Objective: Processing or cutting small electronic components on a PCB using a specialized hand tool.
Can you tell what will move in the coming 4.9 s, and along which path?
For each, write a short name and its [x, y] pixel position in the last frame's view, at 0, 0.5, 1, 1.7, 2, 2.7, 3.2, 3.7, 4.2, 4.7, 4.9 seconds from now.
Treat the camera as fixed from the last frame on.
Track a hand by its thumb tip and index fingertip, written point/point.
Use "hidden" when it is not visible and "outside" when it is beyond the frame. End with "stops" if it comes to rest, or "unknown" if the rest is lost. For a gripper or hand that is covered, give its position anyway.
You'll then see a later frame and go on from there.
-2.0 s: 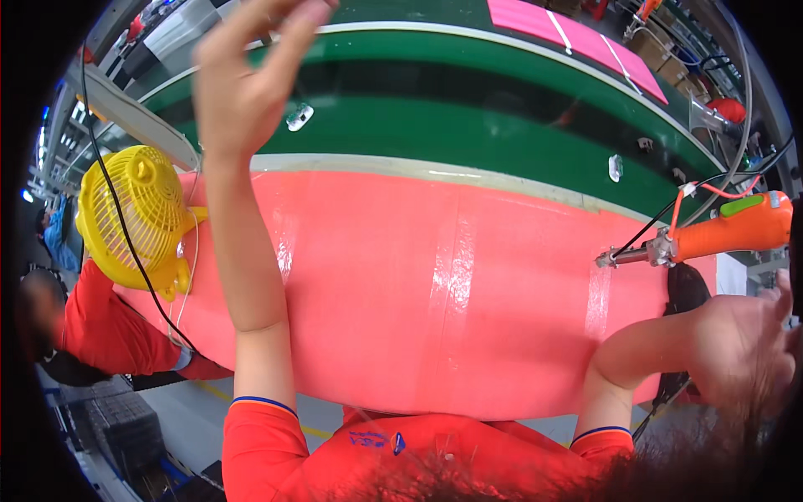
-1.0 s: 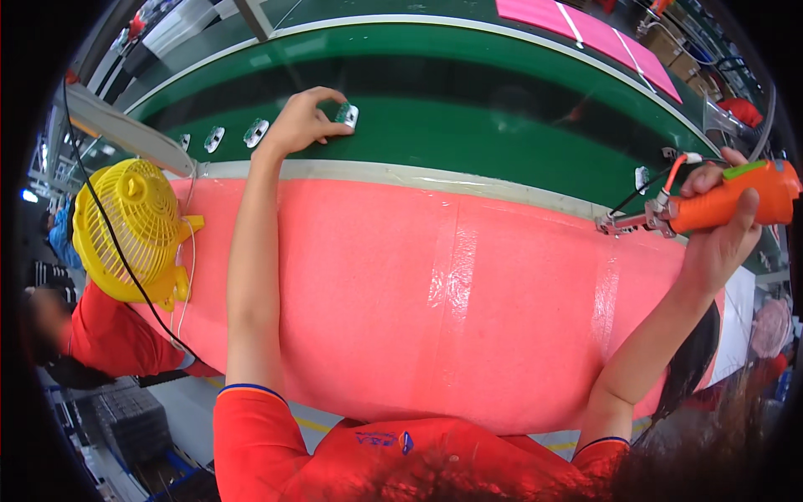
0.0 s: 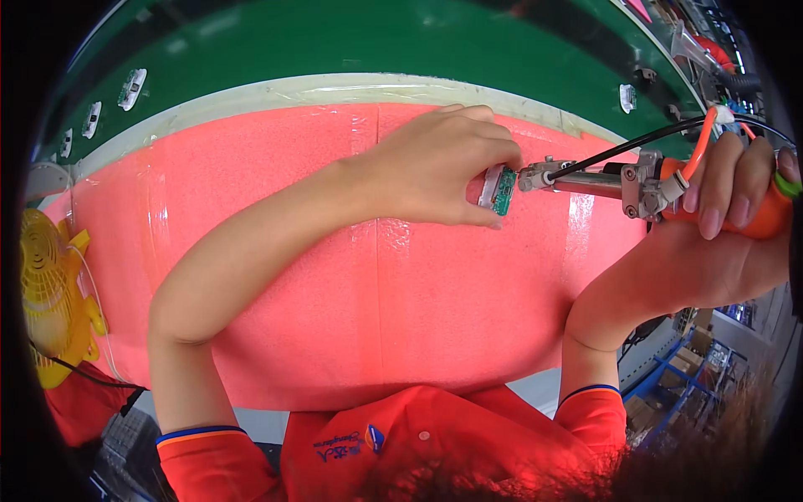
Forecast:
orange powered hand tool: [696, 192] [689, 176] [732, 255] [708, 249] [701, 252] [728, 92] [730, 77] hidden [736, 67] [709, 47] [756, 162]
white component with green PCB: [498, 190] [496, 190] [494, 162] [493, 161] [492, 163] outside stops
white component with green PCB: [132, 88] [132, 88] [132, 88] [132, 88] [132, 88] [132, 88] [132, 88] [132, 88] [132, 88] [132, 88] [171, 67]
left hand: [490, 217]/[506, 169] [492, 220]/[495, 163] [486, 185]/[501, 141] [482, 185]/[491, 140] [475, 177]/[491, 139] [360, 17]/outside [397, 38]/[412, 20] [378, 42]/[398, 26] [391, 45]/[407, 34] [410, 72]/[426, 55] [395, 36]/[406, 7]

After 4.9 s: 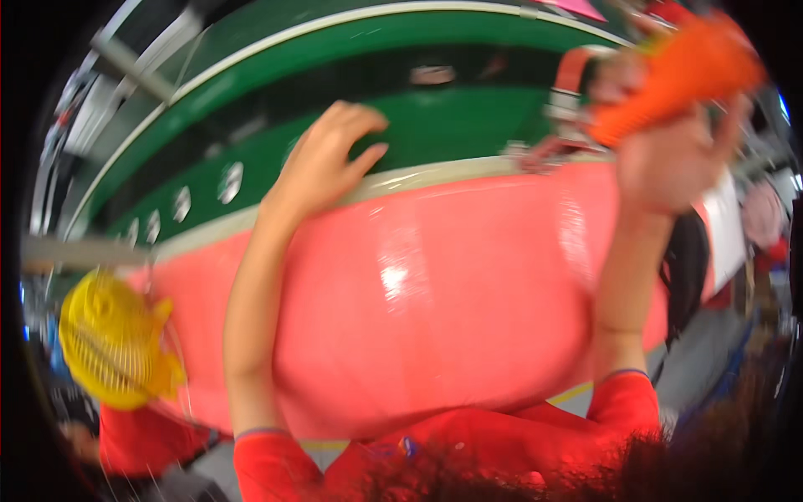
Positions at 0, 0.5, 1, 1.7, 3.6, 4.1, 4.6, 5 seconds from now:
orange powered hand tool: [652, 94] [627, 124] [646, 154] [603, 163] [626, 164] [604, 179] [592, 181] [587, 184]
white component with green PCB: [325, 203] [289, 173] [432, 231] [435, 234] [426, 225] stops
left hand: [370, 153]/[369, 130] [295, 187]/[298, 137] [460, 248]/[469, 205] [472, 254]/[482, 211] [465, 236]/[467, 197] stops
right hand: [711, 111]/[647, 58] [732, 122]/[627, 46] [763, 187]/[652, 87] [747, 184]/[626, 114] [763, 184]/[654, 95] [752, 223]/[608, 110] [742, 228]/[611, 132] [746, 227]/[620, 137]

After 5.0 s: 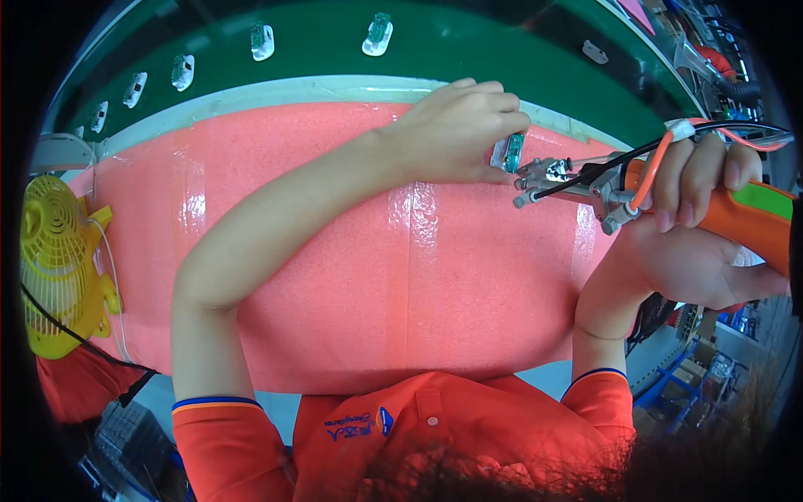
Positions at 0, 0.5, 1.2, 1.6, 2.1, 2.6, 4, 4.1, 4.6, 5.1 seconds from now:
orange powered hand tool: [684, 198] [730, 221] [696, 189] [699, 168] [708, 210] [695, 207] [701, 199] [697, 197] [712, 197] [702, 205]
white component with green PCB: [508, 152] [620, 71] stops
white component with green PCB: [378, 34] [396, 32] [509, 184] [509, 184] [502, 155] [499, 157] [488, 13] stops
white component with green PCB: [261, 41] [261, 41] [261, 41] [261, 41] [261, 41] [261, 41] [508, 194] [507, 195] [513, 177] [506, 161]
left hand: [496, 173]/[516, 135] [402, 46]/outside [492, 205]/[516, 165] [489, 205]/[510, 162] [498, 181]/[504, 137] [498, 182]/[504, 141] [492, 219]/[512, 174] [492, 218]/[511, 173] [495, 198]/[513, 152] [495, 184]/[506, 139]
right hand: [775, 315]/[749, 192] [784, 330]/[782, 194] [785, 281]/[742, 163] [786, 223]/[720, 127] unknown

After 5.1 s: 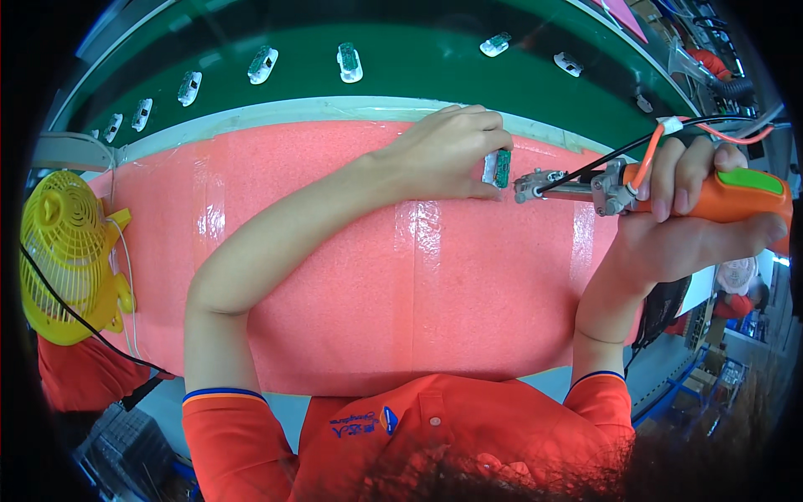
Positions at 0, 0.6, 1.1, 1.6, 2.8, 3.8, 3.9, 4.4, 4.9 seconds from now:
orange powered hand tool: [680, 192] [676, 193] [665, 194] [713, 171] [673, 173] [685, 201] [684, 199] [667, 195] [701, 198]
white component with green PCB: [497, 168] [497, 171] [497, 172] [518, 50] stops
white component with green PCB: [349, 61] [349, 61] [349, 61] [408, 62] [502, 192] [500, 174] [499, 174] [501, 176] [521, 67]
white component with green PCB: [262, 64] [262, 64] [262, 64] [262, 64] [262, 64] [262, 64] [262, 64] [262, 64] [421, 66]
right hand: [771, 260]/[713, 153] [771, 273]/[716, 152] [763, 250]/[687, 159] [782, 241]/[734, 109] [758, 174]/[712, 133] [771, 222]/[730, 171] [772, 225]/[732, 163] [759, 206]/[707, 166] [772, 211]/[737, 164]

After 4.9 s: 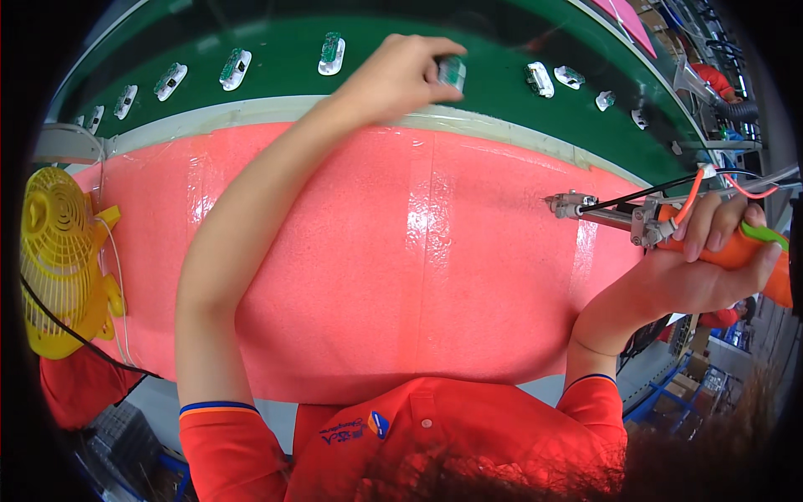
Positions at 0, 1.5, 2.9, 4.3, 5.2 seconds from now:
orange powered hand tool: [709, 238] [705, 251] [715, 248] [688, 202] [690, 250]
white component with green PCB: [450, 74] [511, 192] [528, 52] stops
white component with green PCB: [331, 53] [331, 53] [433, 71] [513, 218] [506, 199]
left hand: [455, 105]/[456, 66] [506, 211]/[511, 176] [443, 84]/[445, 32] [495, 235]/[519, 195] [504, 217]/[516, 177]
right hand: [771, 259]/[747, 214] [774, 280]/[755, 231] [774, 275]/[755, 219] [752, 187]/[718, 166] [766, 280]/[740, 227]

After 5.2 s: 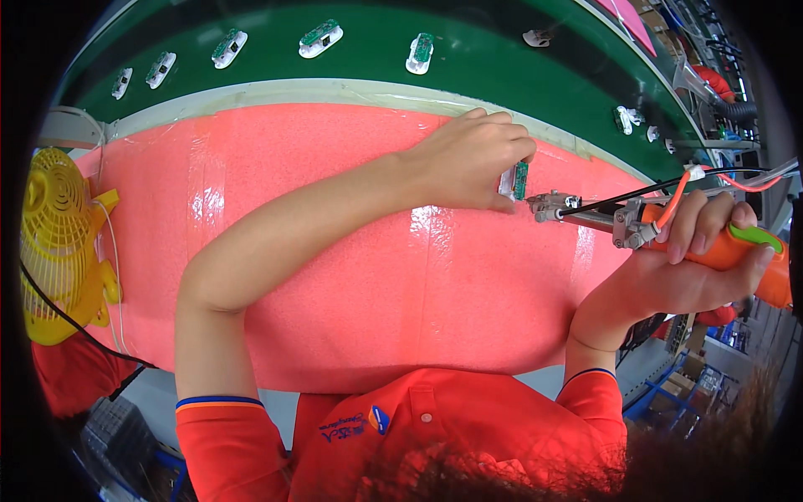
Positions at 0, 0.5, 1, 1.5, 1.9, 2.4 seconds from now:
orange powered hand tool: [693, 235] [686, 235] [711, 241] [702, 224] [695, 222] [702, 224]
white component with green PCB: [513, 181] [512, 183] [573, 84] stops
white component with green PCB: [419, 53] [419, 53] [419, 53] [517, 201] [516, 201] [521, 191]
left hand: [507, 205]/[520, 165] [505, 207]/[519, 166] [472, 82]/[481, 29] [498, 223]/[526, 186] [498, 223]/[524, 188] [500, 213]/[519, 175]
right hand: [767, 265]/[740, 210] [762, 262]/[728, 218] [771, 278]/[755, 218] [768, 245]/[743, 200] stops

